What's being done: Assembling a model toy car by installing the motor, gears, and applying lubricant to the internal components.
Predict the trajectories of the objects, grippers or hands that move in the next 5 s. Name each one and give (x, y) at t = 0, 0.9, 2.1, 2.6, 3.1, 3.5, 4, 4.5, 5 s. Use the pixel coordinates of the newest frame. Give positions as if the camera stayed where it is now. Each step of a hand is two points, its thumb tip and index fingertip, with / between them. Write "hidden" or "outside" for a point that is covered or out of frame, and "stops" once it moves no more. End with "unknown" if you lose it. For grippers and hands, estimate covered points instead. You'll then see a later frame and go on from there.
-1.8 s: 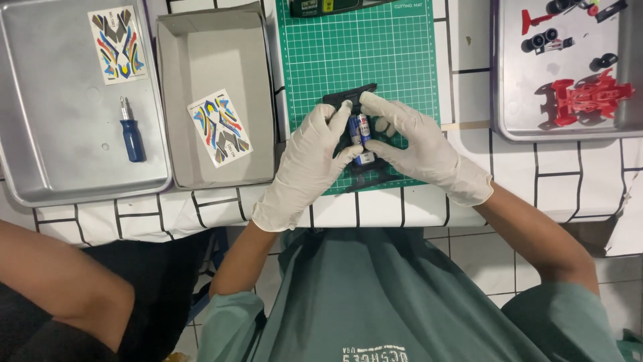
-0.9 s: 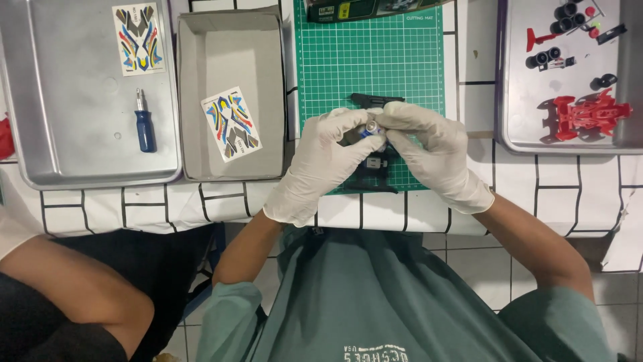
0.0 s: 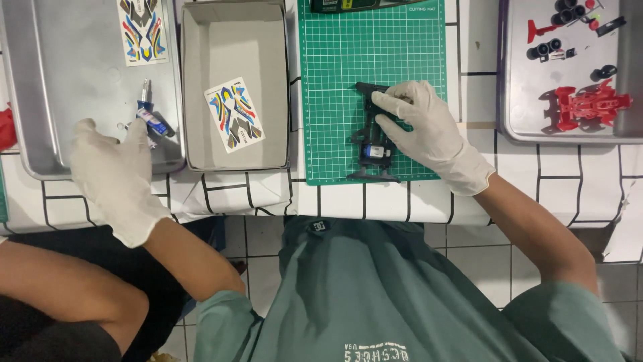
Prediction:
black toy car chassis: (375, 134) (380, 134) (393, 128) (379, 131) stops
small black switch piece: hidden hidden hidden hidden hidden hidden hidden (588, 60) (429, 91)
left hand: (138, 125)/(104, 129) (373, 116)/(367, 103) (377, 109)/(383, 109) (366, 110)/(365, 108) (363, 111)/(363, 109) (362, 112)/(363, 108) (363, 111)/(363, 105) (366, 111)/(365, 107) (364, 115)/(368, 115)
right hand: (382, 114)/(375, 95) (391, 105)/(393, 99) (408, 110)/(412, 93) (581, 62)/(583, 45) (642, 54)/(616, 42) (642, 48)/(612, 37) (626, 55)/(613, 42) (579, 64)/(571, 62) (441, 87)/(433, 87)

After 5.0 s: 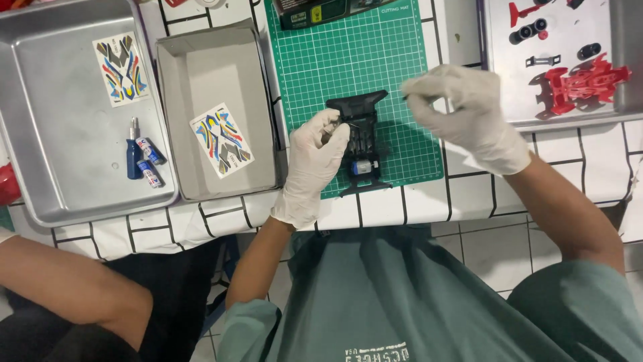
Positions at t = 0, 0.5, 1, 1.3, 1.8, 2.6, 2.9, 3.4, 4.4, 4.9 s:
small black switch piece: (406, 97) (360, 115) hidden hidden hidden hidden hidden hidden hidden hidden
left hand: (344, 126)/(348, 126) (348, 130)/(347, 122) (343, 129)/(347, 121) (341, 129)/(346, 120) (344, 129)/(345, 124) (348, 133)/(351, 118) (350, 132)/(352, 115) (348, 129)/(344, 114) (342, 120)/(327, 134) (341, 122)/(336, 104)
right hand: (418, 90)/(408, 92) (367, 117)/(365, 116) (371, 138)/(368, 128) (368, 137)/(368, 134) (374, 120)/(367, 115) (372, 128)/(360, 112) (369, 126)/(363, 108) (372, 123)/(374, 77) (447, 69)/(434, 44) outside

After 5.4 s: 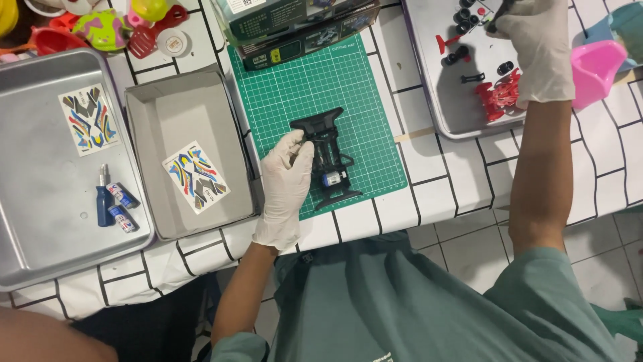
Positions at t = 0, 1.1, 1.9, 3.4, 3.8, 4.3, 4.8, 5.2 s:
black plastic battery clip: (473, 77) (473, 77) (473, 77) (454, 67) (333, 149) (329, 152) (332, 149) (330, 144)
black plastic gear cover: (499, 15) (322, 130) (320, 135) hidden hidden hidden hidden hidden
left hand: (309, 145)/(302, 130) (310, 146)/(306, 132) (310, 145)/(314, 155) (325, 157)/(292, 99) (327, 161)/(315, 122) (328, 163)/(316, 127) (326, 158)/(317, 132) (324, 152)/(319, 128)
right hand: (495, 22)/(499, 12) (337, 139)/(330, 123) (340, 141)/(343, 124) (464, 77)/(458, 74) (342, 148)/(342, 146) (345, 155)/(339, 153) (342, 155)/(346, 147) (344, 144)/(345, 139)

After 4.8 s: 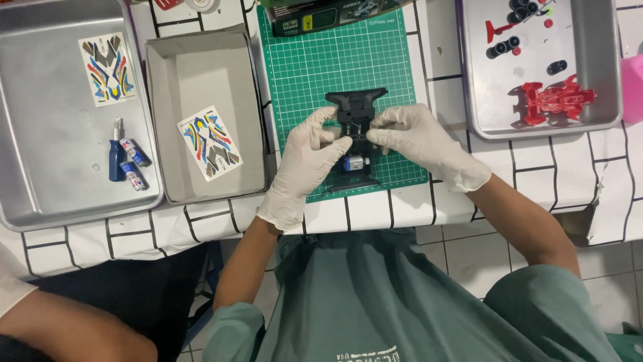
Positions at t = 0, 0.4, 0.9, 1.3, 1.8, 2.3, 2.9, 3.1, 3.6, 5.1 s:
black toy car chassis: (355, 140) (354, 135) (348, 126) (361, 145) stops
red toy car body: (556, 101) (556, 101) (556, 101) (560, 96) (571, 85) stops
black toy wheel: (558, 67) (558, 67) (558, 67) (558, 67) (583, 11) (542, 5) (560, 5) (502, 44) (375, 154) (369, 163)
left hand: (348, 142)/(342, 112) (347, 134)/(345, 108) (333, 119)/(310, 77) (342, 126)/(322, 97) (338, 135)/(322, 101) (340, 136)/(323, 105) (336, 136)/(321, 104) (361, 151)/(348, 122) (377, 164)/(371, 140) (373, 174)/(360, 150)
right hand: (366, 140)/(370, 133) (369, 128)/(371, 123) (549, 74)/(564, 71) (557, 51)/(546, 38) (561, 26)/(553, 6) (542, 11)/outside (536, 12)/outside (478, 57)/(488, 22) (377, 162)/(370, 139) (375, 174)/(364, 146)

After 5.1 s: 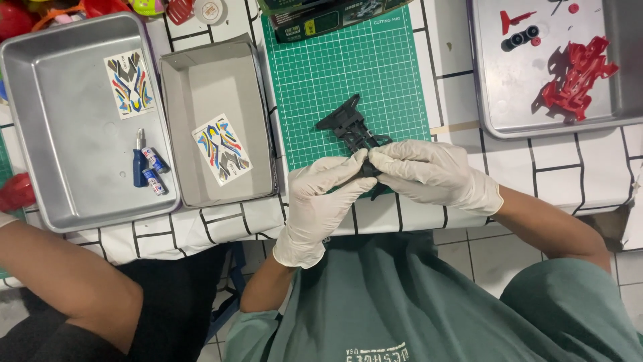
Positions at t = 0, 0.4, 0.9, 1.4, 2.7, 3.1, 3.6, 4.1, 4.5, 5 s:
black toy wheel: (369, 166) (373, 166) (412, 140) (517, 62) (520, 59) stops
black toy wheel: hidden hidden hidden hidden outside outside outside (373, 159) (369, 169) (373, 183)
left hand: (374, 177)/(359, 153) (371, 179)/(352, 131) (345, 175)/(322, 128) (343, 171)/(328, 131) (338, 172)/(329, 139) (340, 171)/(332, 138) (343, 176)/(335, 143) (369, 171)/(364, 144) (373, 176)/(369, 153) (380, 191)/(373, 165)
right hand: (379, 176)/(367, 147) (379, 177)/(366, 150) (408, 146)/(394, 130) (512, 73)/(503, 52) outside (556, 2)/outside outside (375, 160)/(371, 142) (373, 176)/(365, 154) (377, 186)/(363, 169)

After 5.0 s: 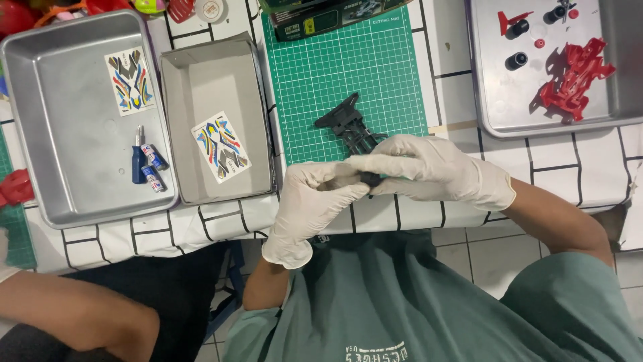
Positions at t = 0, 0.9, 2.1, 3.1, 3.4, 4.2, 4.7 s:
black toy wheel: (370, 178) (566, 36) (558, 24) stops
black toy wheel: (518, 28) (518, 28) hidden (360, 148) (360, 150) (365, 159) (375, 173)
left hand: (377, 186)/(370, 159) (337, 170)/(343, 151) (358, 168)/(360, 142) (356, 153)/(349, 130) (360, 159)/(350, 136) (370, 166)/(354, 150) (363, 177)/(346, 135)
right hand: (374, 181)/(360, 165) (550, 55)/(538, 20) outside (364, 158)/(359, 137) (369, 158)/(362, 137) (369, 173)/(361, 148) (371, 183)/(350, 163)

